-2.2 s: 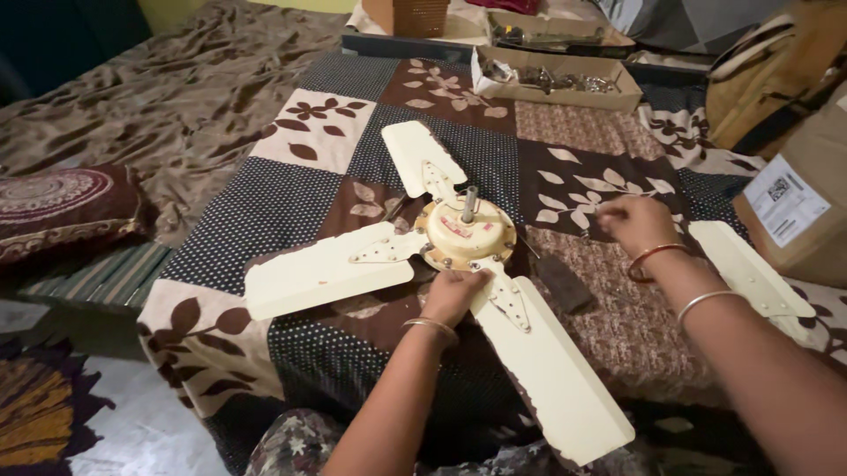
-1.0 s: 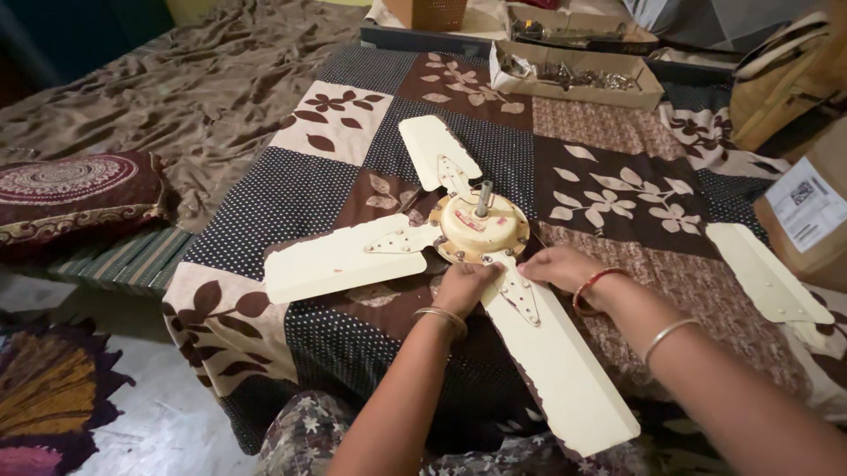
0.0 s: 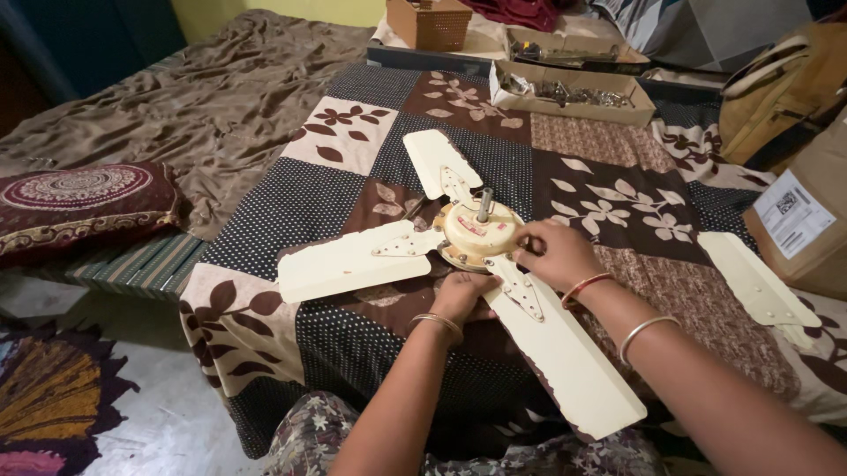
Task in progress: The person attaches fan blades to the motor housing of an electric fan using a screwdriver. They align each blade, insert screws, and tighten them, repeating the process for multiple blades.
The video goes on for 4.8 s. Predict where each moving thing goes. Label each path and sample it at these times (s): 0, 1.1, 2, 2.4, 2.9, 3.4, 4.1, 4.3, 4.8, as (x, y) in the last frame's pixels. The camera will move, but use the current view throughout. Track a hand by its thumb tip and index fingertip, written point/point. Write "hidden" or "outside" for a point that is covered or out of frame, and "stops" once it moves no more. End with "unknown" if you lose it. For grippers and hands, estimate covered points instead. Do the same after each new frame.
right hand: (519, 260)/(521, 246) (507, 253)/(509, 250) (491, 261)/(491, 259) (500, 249)/(496, 244) (497, 262)/(491, 258) (503, 244)/(501, 241) (501, 251)/(490, 241) (495, 253)/(488, 243) (497, 258)/(490, 251)

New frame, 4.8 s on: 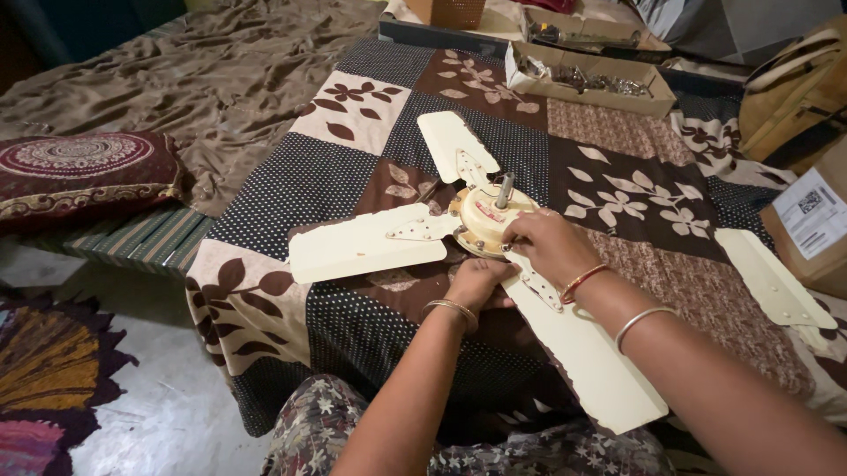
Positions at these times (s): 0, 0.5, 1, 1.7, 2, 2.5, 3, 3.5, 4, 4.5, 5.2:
right hand: (515, 247)/(508, 239) (513, 248)/(505, 243) (513, 249)/(505, 244) (510, 250)/(508, 245) (509, 251)/(504, 243) (504, 250)/(511, 246) (507, 250)/(503, 244) (498, 243)/(513, 249) (517, 242)/(516, 235) (507, 247)/(516, 247) (512, 251)/(513, 245)

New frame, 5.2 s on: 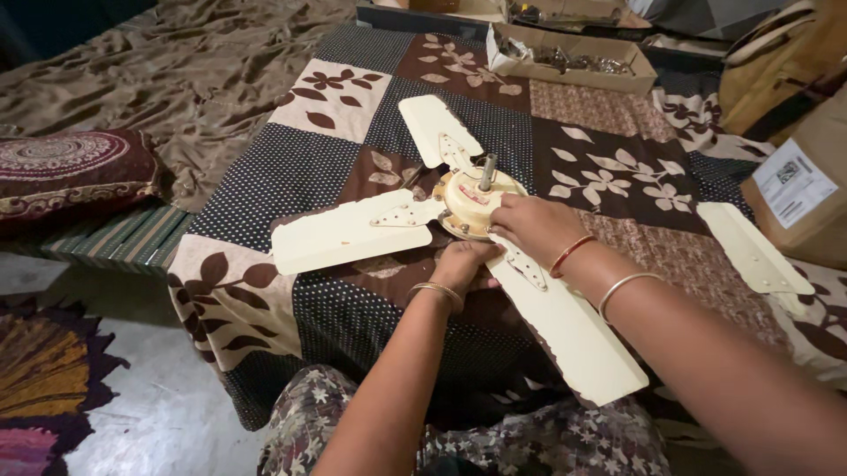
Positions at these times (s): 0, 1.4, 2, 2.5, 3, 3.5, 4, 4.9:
right hand: (497, 232)/(498, 227) (500, 229)/(496, 223) (497, 231)/(495, 223) (488, 232)/(490, 225) (492, 234)/(493, 230) (494, 211)/(501, 215) (504, 233)/(499, 227) (517, 223)/(518, 218)

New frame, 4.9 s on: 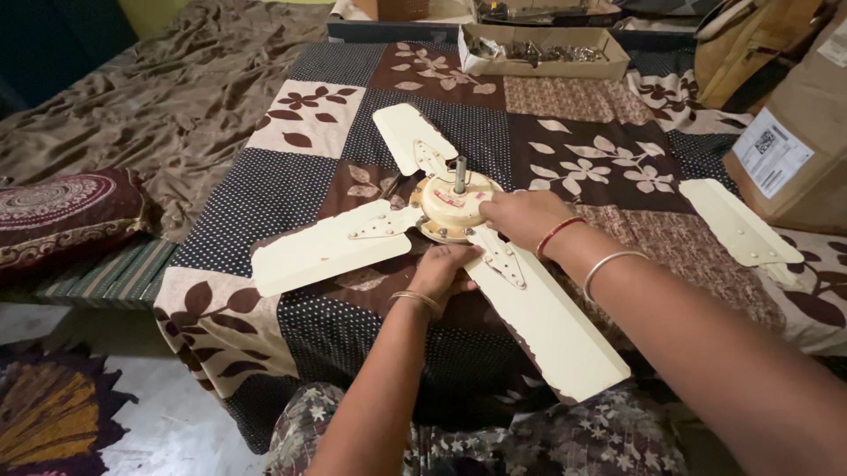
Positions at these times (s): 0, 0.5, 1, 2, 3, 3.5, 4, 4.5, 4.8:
screwdriver with flat dark handle: hidden hidden (548, 238) (563, 143) (533, 140) (528, 139) (525, 143) (520, 143) (518, 143)
left hand: (477, 248)/(484, 258) (476, 248)/(483, 258) (476, 249)/(482, 255) (458, 251)/(459, 235) (455, 249)/(453, 230) stops
right hand: (493, 224)/(494, 220) (484, 221)/(493, 222) (570, 225)/(565, 222) (602, 125)/(608, 112) (548, 118)/(551, 77) (540, 123)/(538, 77) (544, 124)/(539, 79) (542, 127)/(526, 80) (539, 123)/(524, 74)

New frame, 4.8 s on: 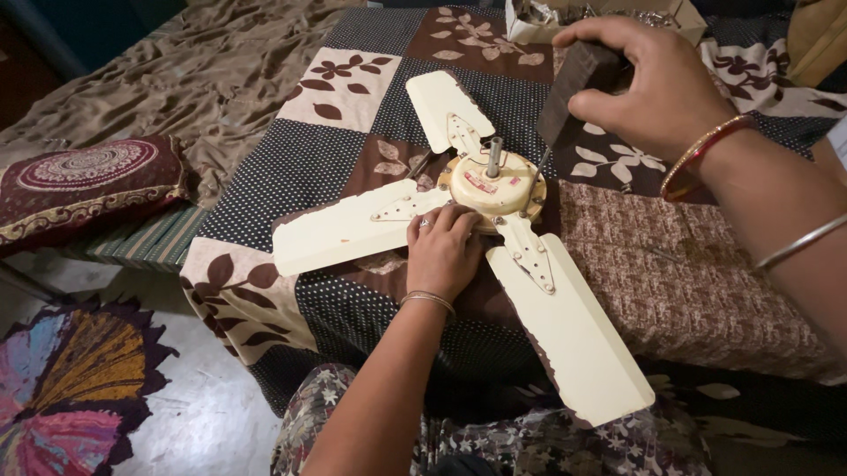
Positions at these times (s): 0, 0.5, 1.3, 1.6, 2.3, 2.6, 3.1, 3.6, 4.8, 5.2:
screwdriver with flat dark handle: (552, 126) (550, 127) (550, 128) (553, 131) (544, 136) (561, 139) (567, 136) (551, 133) (565, 139) (561, 140)
right hand: (579, 102)/(565, 44) (573, 106)/(566, 45) (575, 105)/(570, 46) (550, 103)/(580, 58) (534, 76)/(534, 66) (570, 99)/(574, 63) (570, 87)/(621, 52) (571, 107)/(588, 50) (597, 119)/(609, 47) (554, 96)/(616, 73)

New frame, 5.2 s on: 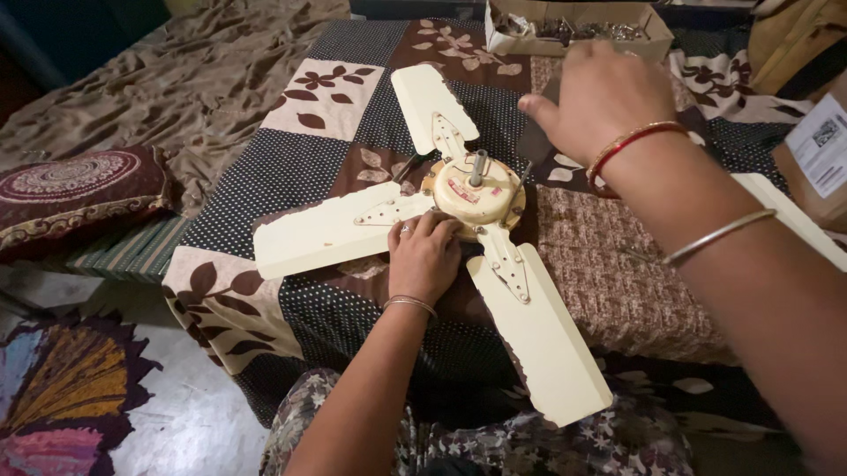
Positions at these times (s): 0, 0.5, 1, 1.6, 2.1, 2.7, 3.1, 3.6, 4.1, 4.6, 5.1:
screwdriver with flat dark handle: (535, 147) (519, 146) (545, 145) (529, 151) (530, 140) (539, 154) (539, 163) (534, 163) (544, 158) (553, 155) (555, 167)
right hand: (527, 105)/(585, 83) (557, 136)/(533, 97) (547, 119)/(569, 64) (559, 149)/(524, 101) (514, 130)/(558, 92) (547, 158)/(547, 80) (528, 157)/(597, 130) (550, 176)/(540, 129) (542, 140)/(572, 82) (549, 132)/(549, 108) (572, 184)/(556, 151)

